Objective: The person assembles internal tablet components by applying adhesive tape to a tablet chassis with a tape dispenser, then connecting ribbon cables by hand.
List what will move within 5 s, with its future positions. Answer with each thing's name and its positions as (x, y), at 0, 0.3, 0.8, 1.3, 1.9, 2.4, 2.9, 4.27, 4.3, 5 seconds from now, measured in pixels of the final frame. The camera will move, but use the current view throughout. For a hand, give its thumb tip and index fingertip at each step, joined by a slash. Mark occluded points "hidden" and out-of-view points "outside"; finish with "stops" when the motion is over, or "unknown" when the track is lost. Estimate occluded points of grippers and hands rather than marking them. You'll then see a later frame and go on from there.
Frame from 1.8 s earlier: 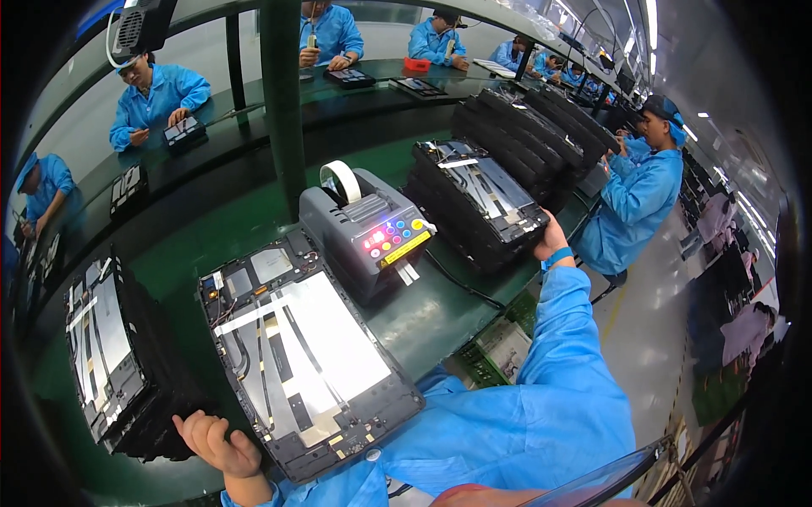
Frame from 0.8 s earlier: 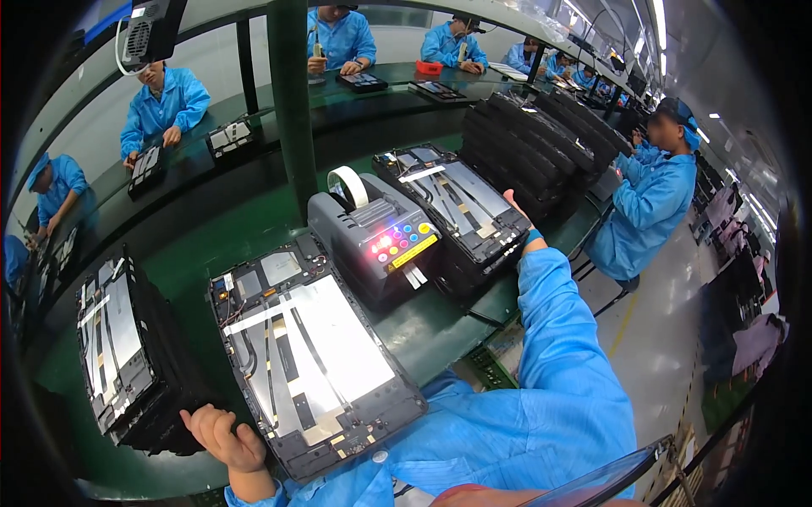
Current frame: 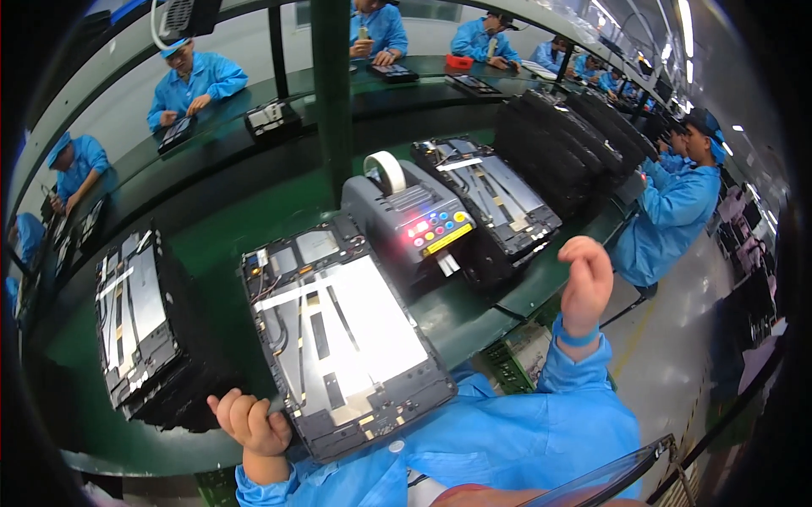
black and silver tablet chassis: (343, 335) (343, 335) (343, 335) (343, 335) (347, 335) (360, 341) (363, 340) stops
short white tape strip: (445, 266) (445, 266) (445, 259) (401, 265) (309, 277) (233, 261) (247, 256) (271, 269) (269, 267) (275, 275)
short white tape strip: (452, 262) (452, 262) (451, 259) (409, 262) (323, 267) (239, 246) (256, 239) (253, 260) (248, 251) (264, 252)
left hand: (274, 411)/(263, 403) (287, 434)/(274, 424) (301, 455)/(288, 447) (366, 443)/(347, 427) (266, 334)/(260, 314) (269, 324)/(267, 302) (272, 329)/(267, 294) (274, 331)/(271, 292) stops
right hand: (571, 256)/(568, 253) (471, 272)/(474, 266) (456, 257)/(452, 272) (376, 443)/(374, 431) (330, 302)/(333, 288) (278, 273)/(255, 249) (284, 272)/(272, 247) (286, 281)/(283, 260) (286, 278)/(282, 257) (278, 265)/(285, 258)

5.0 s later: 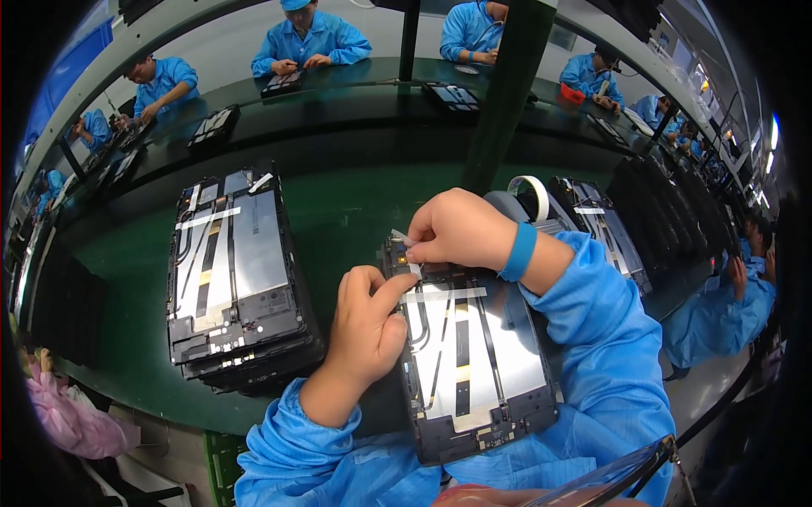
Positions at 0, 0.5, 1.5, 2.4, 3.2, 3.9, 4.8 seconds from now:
black and silver tablet chassis: (472, 347) (471, 347) (478, 318) (465, 343) stops
short white tape strip: (402, 237) (405, 239) (545, 503) (520, 213) (509, 240) (522, 267) (492, 258)
left hand: (399, 322)/(407, 280) (397, 319)/(406, 279) (417, 305)/(432, 275) (476, 269)/(489, 260) (481, 301)/(493, 267) (475, 285)/(488, 258) (472, 286)/(491, 265)
right hand: (415, 255)/(422, 250) (419, 249)/(423, 251) outside (521, 245)/(515, 225) (524, 275)/(513, 245) (533, 268)/(531, 267) (498, 267)/(525, 261)

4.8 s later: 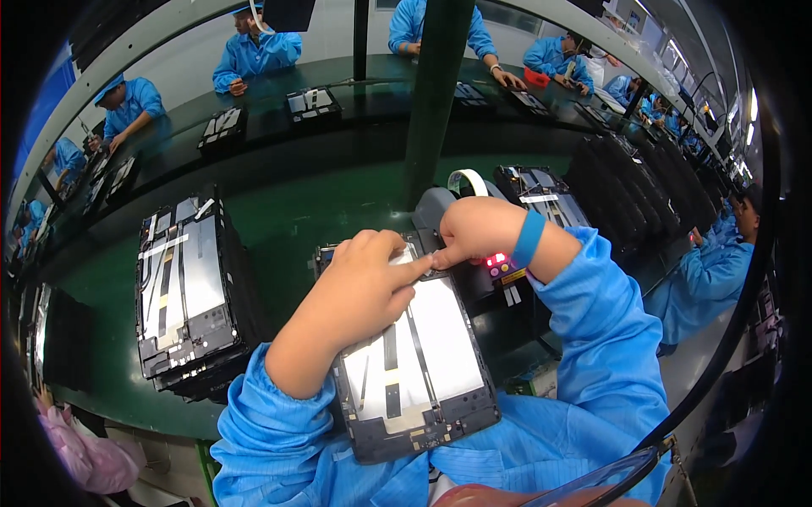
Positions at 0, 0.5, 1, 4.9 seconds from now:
black and silver tablet chassis: (409, 349) (407, 347) (391, 344) (167, 272)
short white tape strip: (431, 257) (431, 258) (426, 247) (191, 210)
left hand: (405, 289)/(424, 266) (403, 313)/(413, 273) (385, 465)/(307, 350) unknown
right hand: (437, 266)/(468, 257) (440, 249)/(455, 254) (465, 389)/(475, 303) (673, 506)/(666, 492)

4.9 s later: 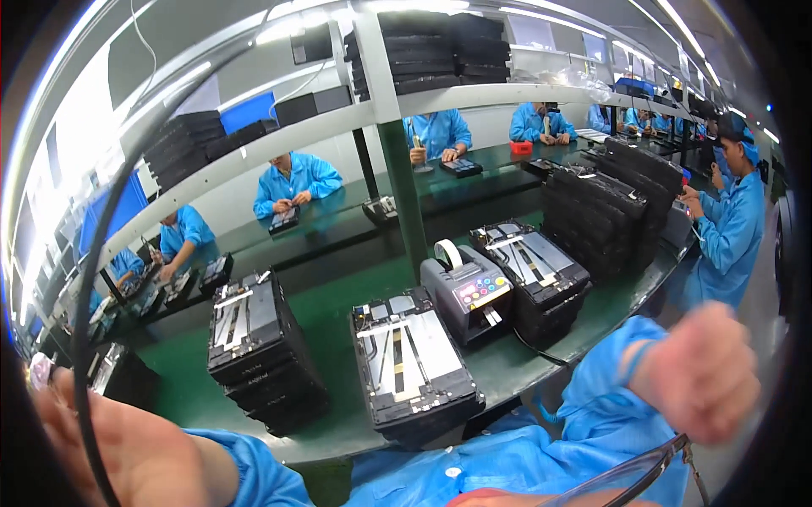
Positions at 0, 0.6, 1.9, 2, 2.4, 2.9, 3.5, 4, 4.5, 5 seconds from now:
black and silver tablet chassis: (409, 356) (409, 356) (409, 356) (409, 356) (409, 356) (417, 358) (419, 361) (417, 357) (415, 378) (413, 387)
pair of white tape strips: (492, 317) (496, 312) (411, 402) (406, 398) (404, 360) (355, 295) (354, 291) (463, 308) (468, 349) (401, 319)
right hand: (694, 414)/(677, 405) (504, 321)/(504, 322) (418, 411)/(421, 405) (416, 407)/(421, 399) (415, 389)/(410, 366) (375, 312)/(368, 297) (376, 312)/(366, 295) (452, 346)/(457, 311) (467, 387)/(462, 352) (417, 351)/(403, 317)

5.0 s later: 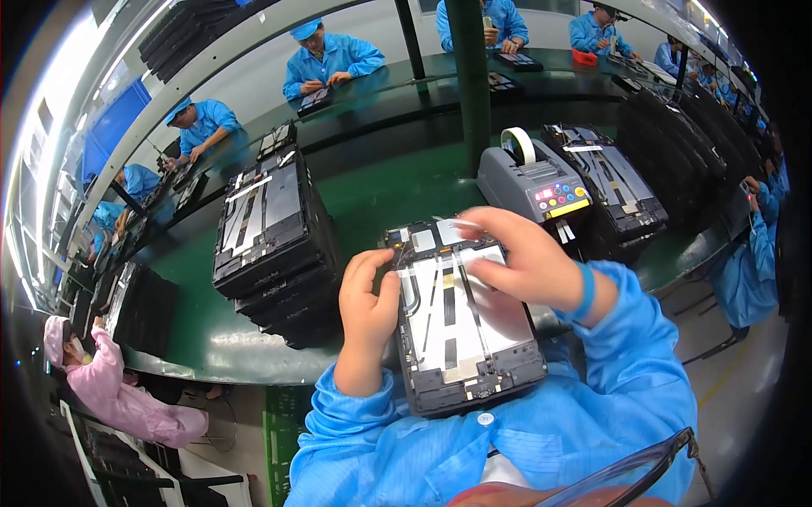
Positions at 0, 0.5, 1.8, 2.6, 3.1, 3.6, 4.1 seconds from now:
pair of white tape strips: (459, 224) (368, 225) (386, 182) (382, 202) (382, 204) (382, 231) (378, 224)
left hand: (393, 276)/(390, 254) (397, 288)/(395, 270) (396, 287)/(399, 261) (394, 293)/(386, 258) (397, 294)/(402, 266) (399, 296)/(395, 267) (398, 298)/(396, 277)
right hand: (475, 268)/(461, 222) (404, 244)/(381, 224) (413, 220)/(393, 190) (418, 247)/(393, 210) (415, 247)/(394, 215) (414, 249)/(395, 231) (412, 247)/(396, 224)

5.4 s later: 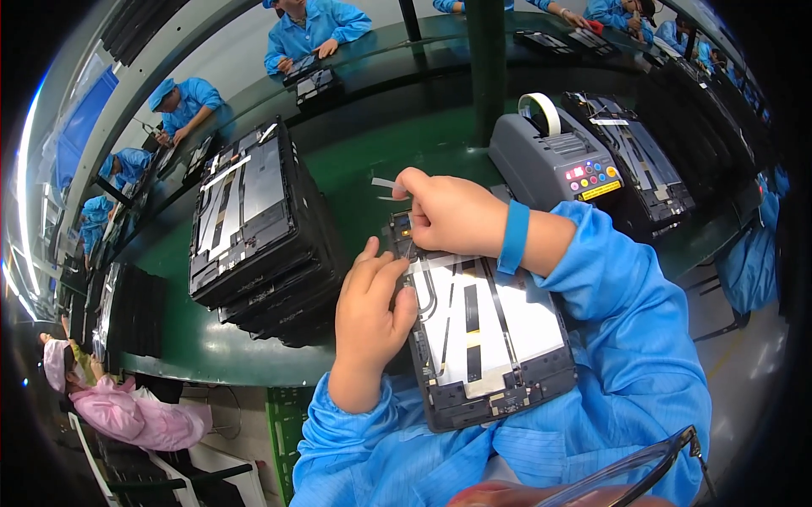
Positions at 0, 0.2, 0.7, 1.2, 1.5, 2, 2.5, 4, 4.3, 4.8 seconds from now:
pair of white tape strips: (384, 188) (395, 186) (400, 190) (400, 186) (397, 187) (397, 189) (398, 190) (395, 214) (399, 198) (383, 220)
right hand: (419, 229)/(403, 196) (425, 233)/(411, 195) (429, 233)/(416, 200) (425, 230)/(414, 196) (424, 231)/(412, 198) (424, 232)/(414, 201) (424, 230)/(413, 199) (422, 235)/(415, 217) (425, 228)/(417, 205) (416, 232)/(403, 218)

